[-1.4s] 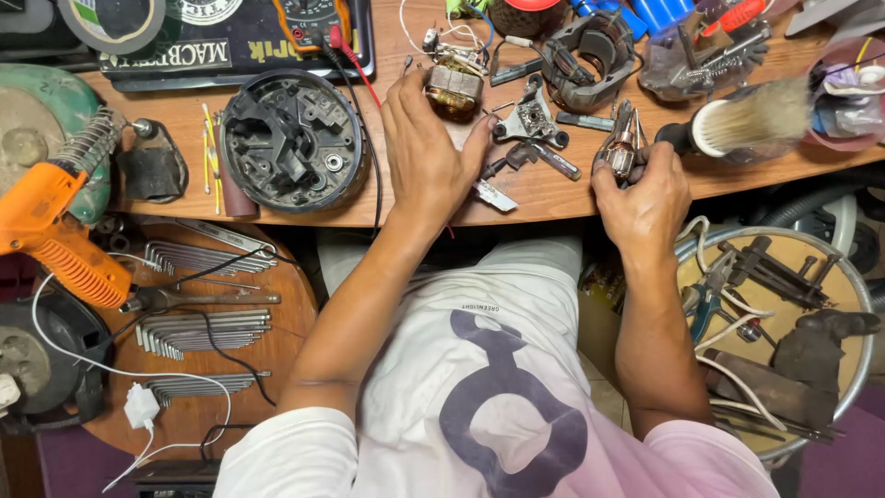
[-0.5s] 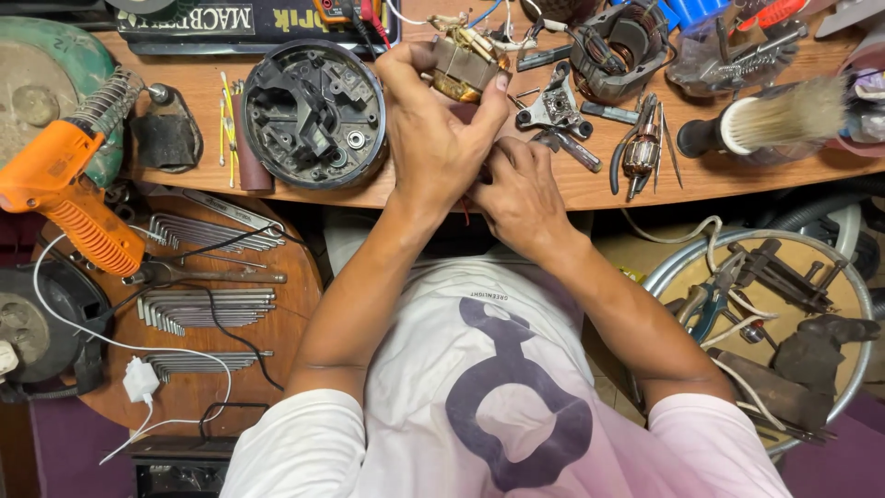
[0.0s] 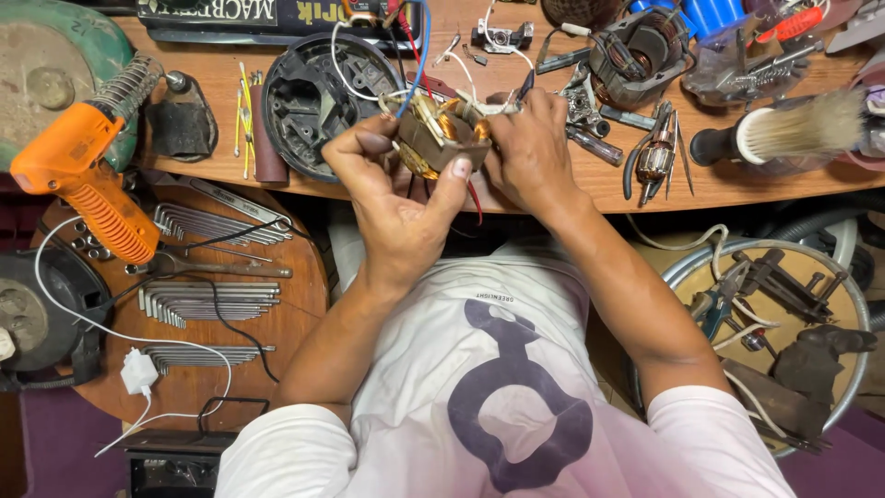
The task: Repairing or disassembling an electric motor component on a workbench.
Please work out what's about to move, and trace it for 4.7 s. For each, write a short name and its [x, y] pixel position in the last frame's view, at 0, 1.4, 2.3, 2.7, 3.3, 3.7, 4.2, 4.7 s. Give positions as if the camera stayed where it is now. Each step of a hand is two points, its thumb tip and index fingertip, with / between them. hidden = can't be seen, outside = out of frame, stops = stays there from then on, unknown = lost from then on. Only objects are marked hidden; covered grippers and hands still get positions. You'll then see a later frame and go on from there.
copper-wound motor stator with lead wires: [442, 136] [470, 181] [514, 150] [513, 159] [502, 174] stops
red utility knife: hidden [475, 49] [628, 143] [641, 160] [689, 242] [598, 233] [573, 214] [565, 196]
silver metal motor bracket: [578, 100] [551, 63] stops
left hand: [456, 167]/[386, 145] [486, 216]/[420, 199] [532, 177]/[481, 166] [531, 185]/[476, 169] [516, 193]/[506, 151] [513, 201]/[517, 143] [502, 143]/[516, 124] [519, 192]/[520, 135]
right hand: [485, 140]/[491, 128] [485, 106]/[483, 90] [600, 178]/[614, 151] [613, 176]/[604, 158] [645, 228]/[664, 211] [705, 347]/[598, 211] [565, 230]/[563, 180] [566, 208]/[554, 171]

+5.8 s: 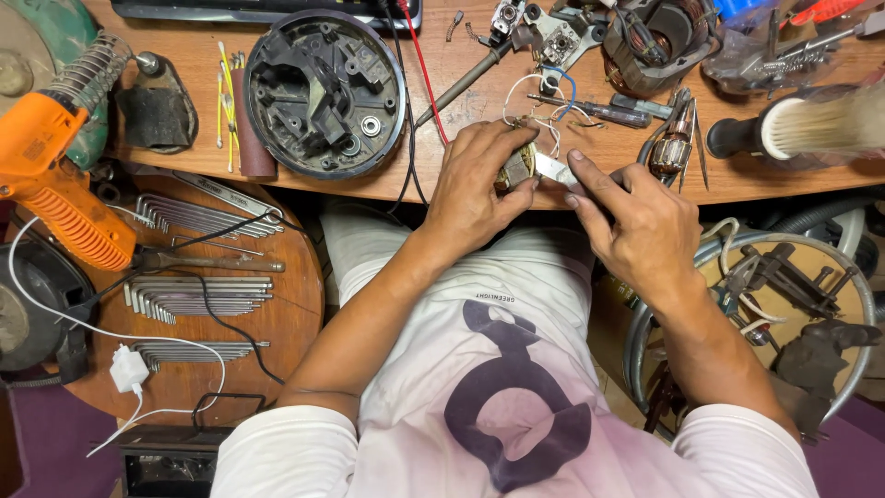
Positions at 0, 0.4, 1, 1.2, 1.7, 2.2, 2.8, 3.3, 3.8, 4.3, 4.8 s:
red utility knife: [573, 181] [576, 186] [699, 202] [581, 207] [579, 194] [595, 169] [577, 159] [581, 199] [572, 193] [572, 182] [568, 184]
right hand: [579, 197]/[571, 163] [580, 200]/[578, 169] [684, 212]/[705, 161] [575, 213]/[570, 180] [576, 205]/[566, 174] [551, 168]/[545, 163] [539, 158]/[538, 163] [570, 202]/[571, 178] [568, 197]/[570, 182] [576, 192]/[578, 173] [571, 193]/[581, 175]

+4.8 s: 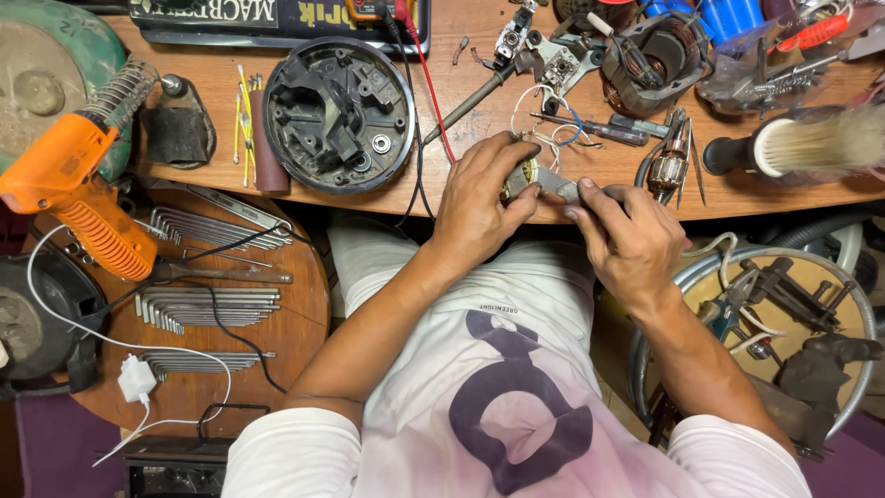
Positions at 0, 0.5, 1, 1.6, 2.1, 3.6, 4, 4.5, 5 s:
copper-wound motor stator with lead wires: [520, 178] [507, 174] [502, 172] [505, 169] [497, 181] [513, 203] [513, 206] [514, 203] [507, 199]
red utility knife: [573, 194] [642, 196] [589, 167] [618, 167] [586, 151] [598, 163] stops
left hand: [537, 190]/[535, 149] [526, 185]/[518, 142] [510, 176]/[508, 143] [513, 200]/[492, 119] [510, 213]/[452, 143] [537, 237]/[487, 166] [537, 239]/[489, 166] [535, 235]/[489, 168] [525, 228]/[490, 164]
right hand: [575, 204]/[584, 187] [622, 199]/[624, 168] [560, 166]/[562, 143] [600, 179]/[632, 152] [572, 165]/[590, 130] [532, 205]/[524, 194] [545, 217]/[539, 212] [566, 181]/[561, 178] [605, 129]/[639, 118]

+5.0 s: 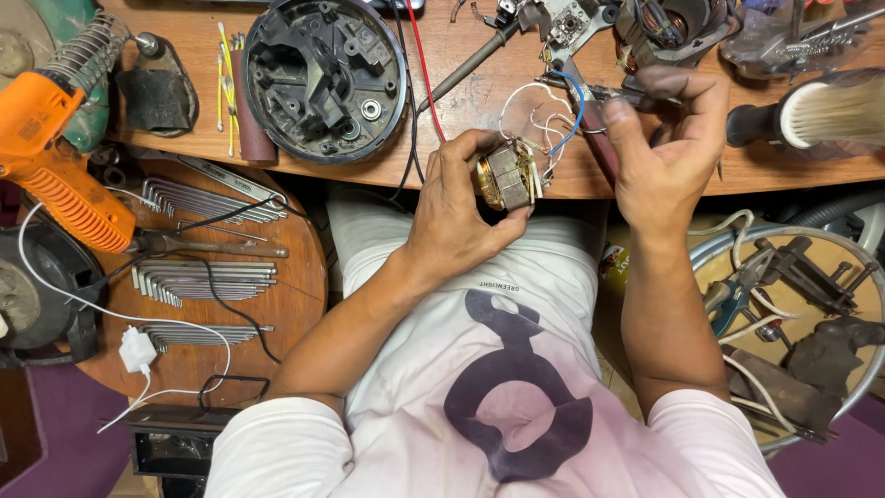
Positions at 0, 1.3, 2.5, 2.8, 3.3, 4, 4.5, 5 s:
copper-wound motor stator with lead wires: [506, 177] [512, 169] [504, 155] [506, 149] [502, 146] [503, 147] [498, 150] [505, 156]
red utility knife: [599, 136] [599, 136] [613, 126] [641, 143] [603, 167] [613, 170] [636, 194] [621, 176]
left hand: [525, 208]/[488, 138] [514, 205]/[502, 130] [519, 187]/[521, 121] [516, 155]/[527, 115] [492, 111]/[510, 99] [525, 160]/[494, 107] [502, 172]/[499, 96] [504, 147]/[523, 98]
right hand: [618, 99]/[658, 87] [555, 148]/[554, 141] [604, 171]/[626, 121] [622, 185]/[656, 137] [586, 182]/[571, 154] [588, 181]/[587, 150] [626, 189]/[614, 162] [619, 172]/[617, 152]

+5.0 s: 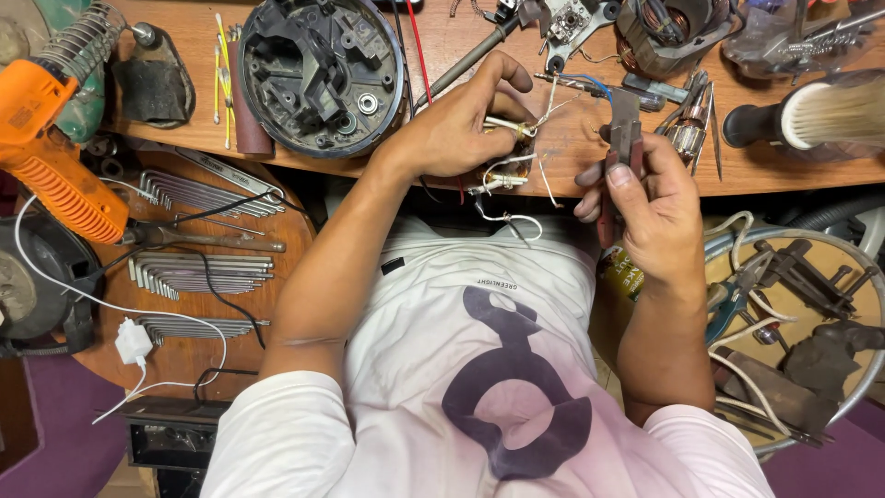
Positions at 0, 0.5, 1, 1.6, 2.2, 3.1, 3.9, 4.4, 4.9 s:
red utility knife: [618, 166] [589, 157] [551, 186] [578, 161] [562, 163] stops
left hand: [503, 143]/[521, 94] [478, 112]/[477, 74] [509, 140]/[489, 83] [518, 101]/[529, 80] [519, 101]/[520, 97] [518, 105]/[519, 104] stops
right hand: [616, 168]/[614, 149] [574, 165]/[580, 144] [537, 197]/[543, 180] [583, 178]/[587, 126] [569, 177]/[562, 139] [562, 177]/[555, 139] stops

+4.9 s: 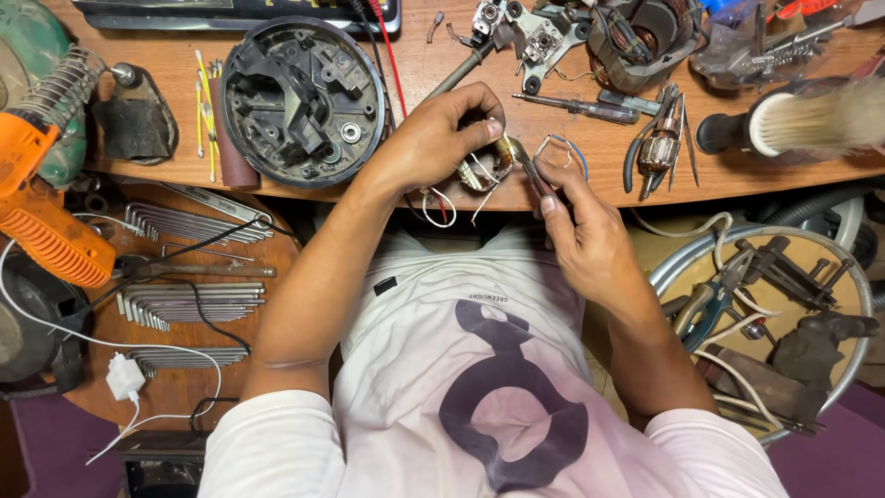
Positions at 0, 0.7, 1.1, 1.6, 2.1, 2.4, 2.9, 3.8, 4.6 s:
right hand: [548, 201]/[538, 167] [546, 189]/[531, 150] [542, 177]/[527, 137] [546, 181]/[529, 142] [542, 184]/[528, 143] [544, 183]/[530, 144] [548, 194]/[536, 153] [552, 203]/[534, 162] [545, 196]/[529, 154]

